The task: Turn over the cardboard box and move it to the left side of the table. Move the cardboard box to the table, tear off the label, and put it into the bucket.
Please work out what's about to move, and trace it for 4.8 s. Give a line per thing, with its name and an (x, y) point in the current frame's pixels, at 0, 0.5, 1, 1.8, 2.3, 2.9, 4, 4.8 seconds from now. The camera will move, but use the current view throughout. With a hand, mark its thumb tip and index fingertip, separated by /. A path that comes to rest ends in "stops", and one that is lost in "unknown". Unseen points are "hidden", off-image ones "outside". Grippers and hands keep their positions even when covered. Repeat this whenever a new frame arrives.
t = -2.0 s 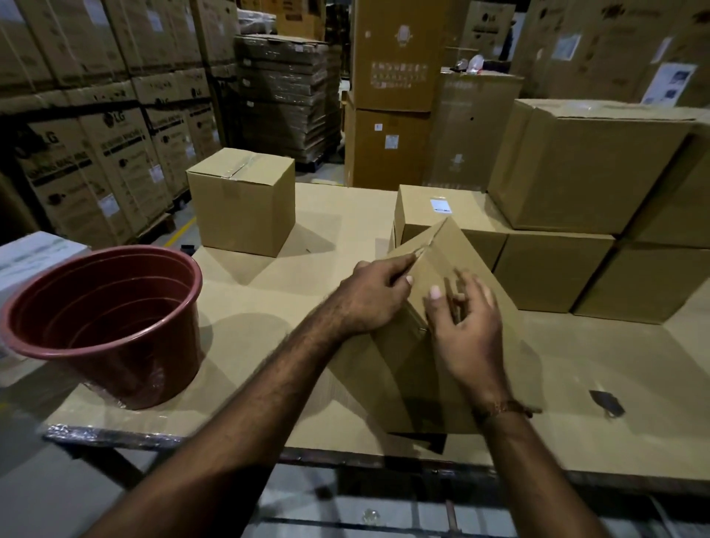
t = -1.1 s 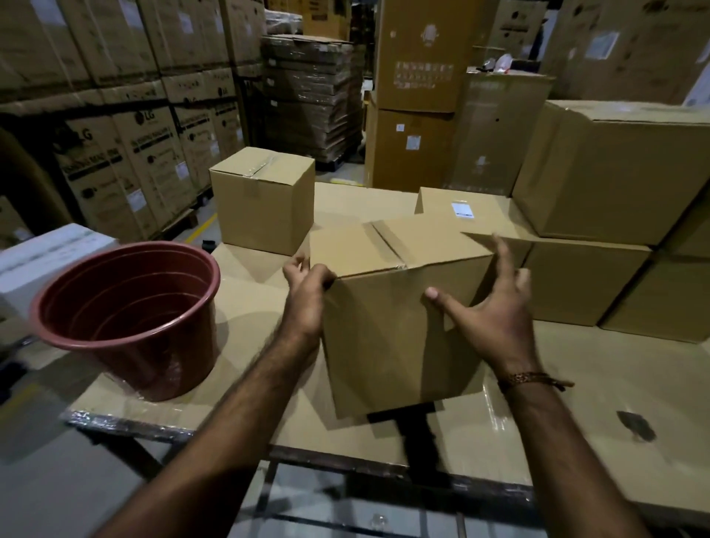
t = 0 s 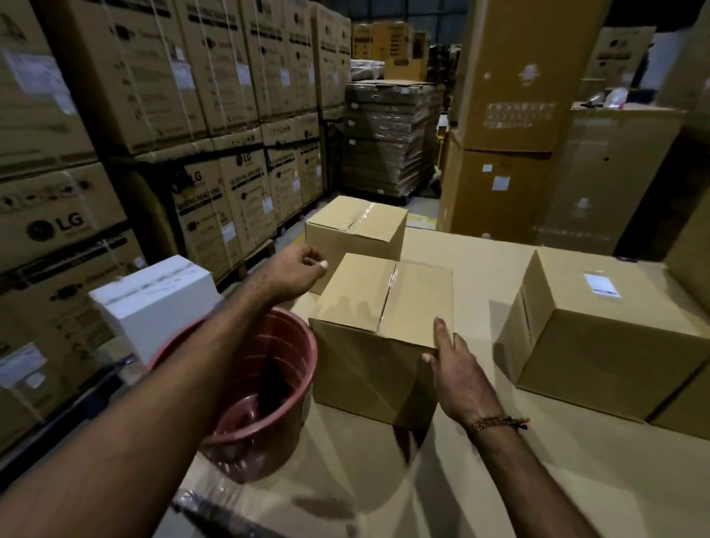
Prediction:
brown cardboard box: (383, 333) (339, 295) (325, 289) (317, 290) stops
brown cardboard box: (599, 333) (599, 333) (599, 333) (599, 333) (599, 333) (602, 325) (568, 335) (507, 399)
left hand: (324, 264)/(321, 263) (297, 274)/(289, 258) (286, 269)/(275, 251) (321, 230)/(311, 218) (509, 250)/(499, 243) (572, 296)/(554, 308) (529, 321)/(541, 329) (459, 370)/(434, 374)
right hand: (425, 349)/(438, 311) (372, 310)/(373, 279) (350, 297)/(358, 269) (363, 290)/(381, 264) (583, 305)/(596, 293) (637, 340)/(647, 314) (608, 344)/(605, 334) (562, 430)/(560, 412)

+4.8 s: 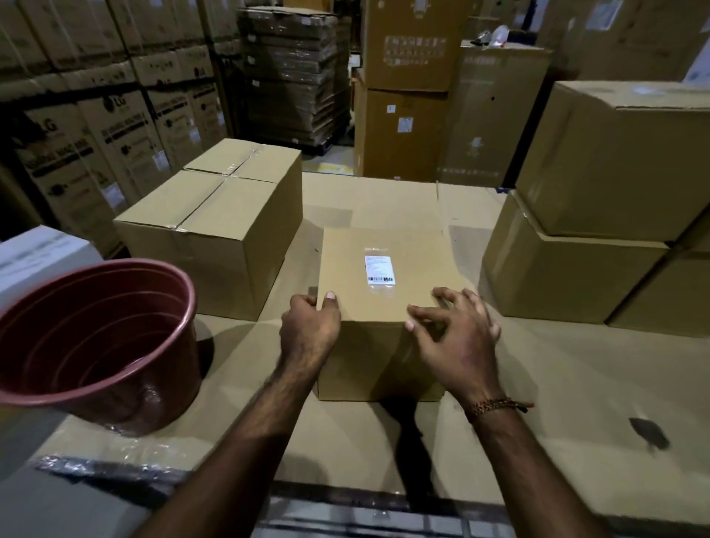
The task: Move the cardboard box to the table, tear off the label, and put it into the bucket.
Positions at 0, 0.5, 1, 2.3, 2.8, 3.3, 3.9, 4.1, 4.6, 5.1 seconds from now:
brown cardboard box: (383, 313) (388, 335) (387, 337) (386, 339) (387, 337) (389, 338) (389, 339) (390, 341) (391, 341) (388, 333)
white barcode label: (379, 271) (379, 271) (379, 271) (377, 292) (376, 286) (378, 284) (381, 284) (385, 283) (390, 279) (377, 266)
left hand: (329, 291)/(312, 300) (342, 310)/(315, 279) (382, 300)/(346, 258) (385, 306)/(335, 257) (385, 306)/(336, 257) (378, 319)/(336, 258) (374, 326)/(337, 261) (374, 328)/(335, 261) (372, 328)/(341, 263) (368, 280)/(359, 290)
right hand: (411, 325)/(411, 311) (410, 338)/(418, 327) (395, 276)/(396, 269) (394, 268)/(392, 273) (387, 273)/(394, 260) (385, 315)/(378, 294) (385, 310)/(379, 299) (387, 310)/(381, 302) (388, 308)/(383, 302) (373, 299)/(367, 290)

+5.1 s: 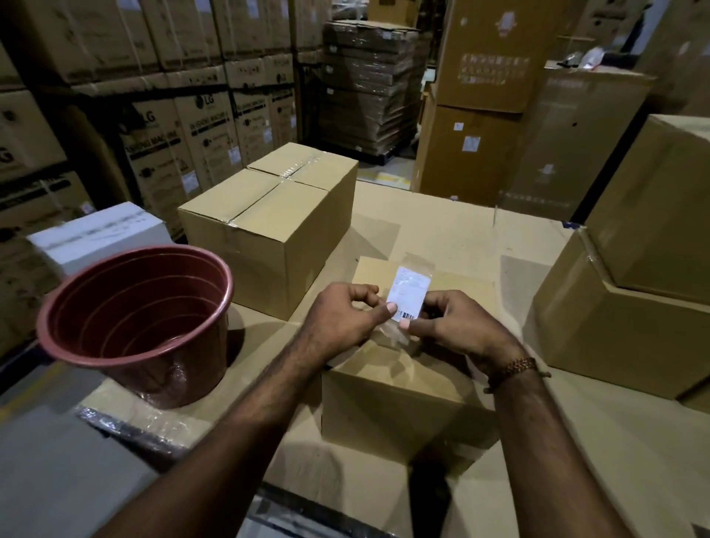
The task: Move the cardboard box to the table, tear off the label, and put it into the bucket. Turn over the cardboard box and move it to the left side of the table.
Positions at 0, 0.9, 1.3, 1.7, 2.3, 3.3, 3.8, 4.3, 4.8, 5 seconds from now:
brown cardboard box: (410, 368) (410, 368) (410, 368) (410, 368) (410, 368) (470, 363) (427, 325) (410, 288) (391, 235) (386, 227)
white barcode label: (407, 294) (213, 269) (128, 293) (99, 342) (99, 342) hidden hidden hidden hidden hidden
left hand: (397, 305)/(386, 313) (139, 232)/(149, 239) (67, 226)/(79, 230) (72, 224)/(85, 229) (156, 230)/(166, 231) (378, 352)/(356, 358) (379, 289)/(359, 278) (375, 256)/(362, 238) (319, 193)/(324, 175) (326, 188)/(320, 172)
right hand: (400, 324)/(395, 314) (239, 268)/(238, 272) (153, 289)/(159, 286) (157, 295)/(171, 288) (208, 269)/(217, 270) (438, 317)/(461, 297) (481, 295)/(490, 261) (416, 296)/(458, 253) (395, 232)/(431, 204) (391, 220)/(424, 193)

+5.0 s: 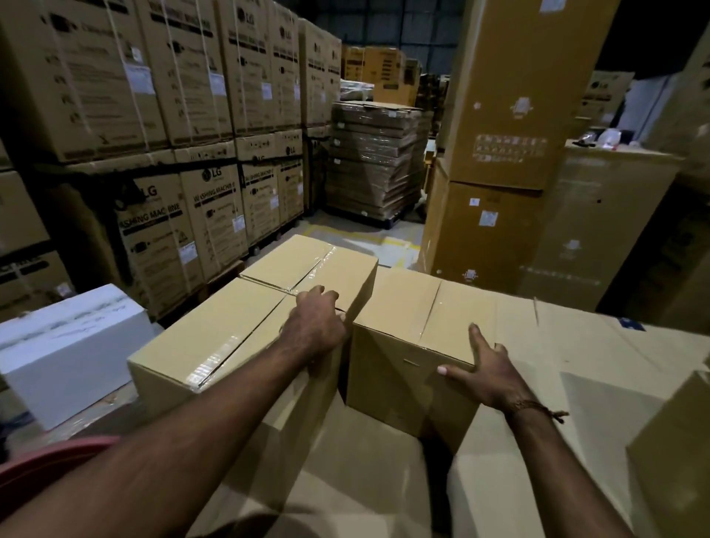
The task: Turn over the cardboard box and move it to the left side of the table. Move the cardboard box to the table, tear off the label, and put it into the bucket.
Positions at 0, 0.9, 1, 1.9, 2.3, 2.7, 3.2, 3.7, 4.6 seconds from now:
brown cardboard box: (419, 353) (408, 340) stops
left hand: (343, 318)/(335, 292) (349, 329)/(342, 294) (349, 318)/(344, 289) outside outside outside outside outside outside
right hand: (436, 366)/(476, 321) (428, 358)/(468, 304) (436, 356)/(485, 304) outside outside outside outside outside unknown

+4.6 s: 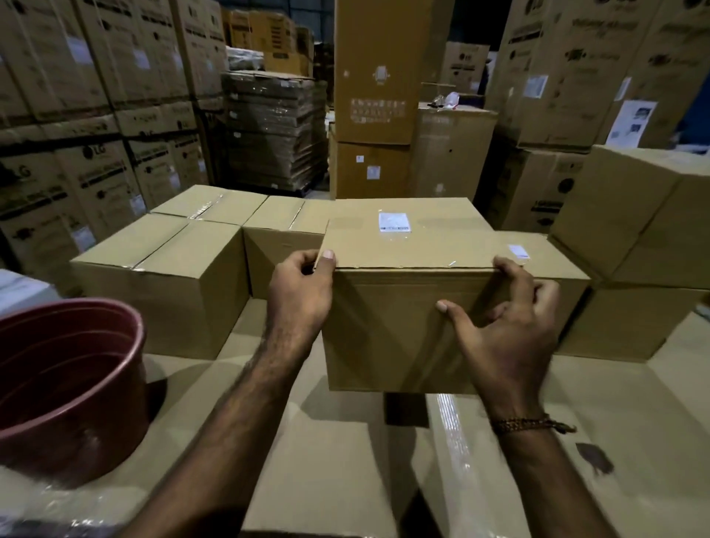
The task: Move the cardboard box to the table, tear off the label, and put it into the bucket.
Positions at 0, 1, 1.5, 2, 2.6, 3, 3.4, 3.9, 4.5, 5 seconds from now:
brown cardboard box: (408, 294) (374, 368) stops
white barcode label: (394, 222) (394, 222) (394, 222) (357, 309) (354, 306) (357, 309) (362, 308) stops
left hand: (325, 247)/(325, 250) (329, 325)/(314, 304) (367, 333)/(346, 294) (375, 336)/(341, 293) (376, 341)/(335, 286) (375, 341)/(333, 287) (378, 342)/(349, 295) (378, 342)/(348, 299) (378, 343)/(340, 296) (376, 343)/(338, 296)
right hand: (445, 303)/(499, 262) (419, 344)/(450, 331) (370, 307)/(375, 293) (374, 304)/(374, 297) (368, 306)/(354, 300) (355, 297)/(353, 299) (361, 297)/(360, 299) (368, 301)/(358, 293) (369, 294)/(366, 295) (370, 330)/(379, 304)

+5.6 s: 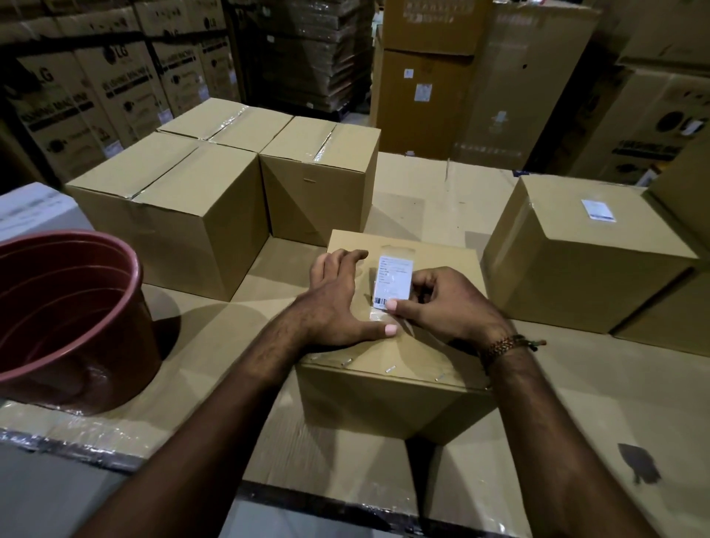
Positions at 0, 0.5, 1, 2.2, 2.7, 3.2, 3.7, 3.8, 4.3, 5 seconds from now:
white barcode label: (393, 283) (393, 281) (397, 281) (393, 285) (393, 286) (391, 285) (386, 293) (386, 285) (378, 283) (209, 258)
left hand: (396, 329)/(363, 249) (382, 330)/(364, 251) (383, 333)/(364, 251) (384, 335)/(361, 254) (386, 335)/(362, 253) (385, 335)/(363, 251) (377, 361)/(365, 255) (377, 359)/(364, 255) (386, 322)/(366, 268) (195, 256)/(196, 266)
right hand: (386, 304)/(390, 294) (387, 310)/(395, 308) (388, 309)/(393, 304) (386, 313)/(406, 321) (383, 318)/(394, 308) (382, 318)/(397, 320) (377, 317)/(389, 308) (375, 318)/(388, 308) (380, 313)/(381, 300) (229, 272)/(225, 272)

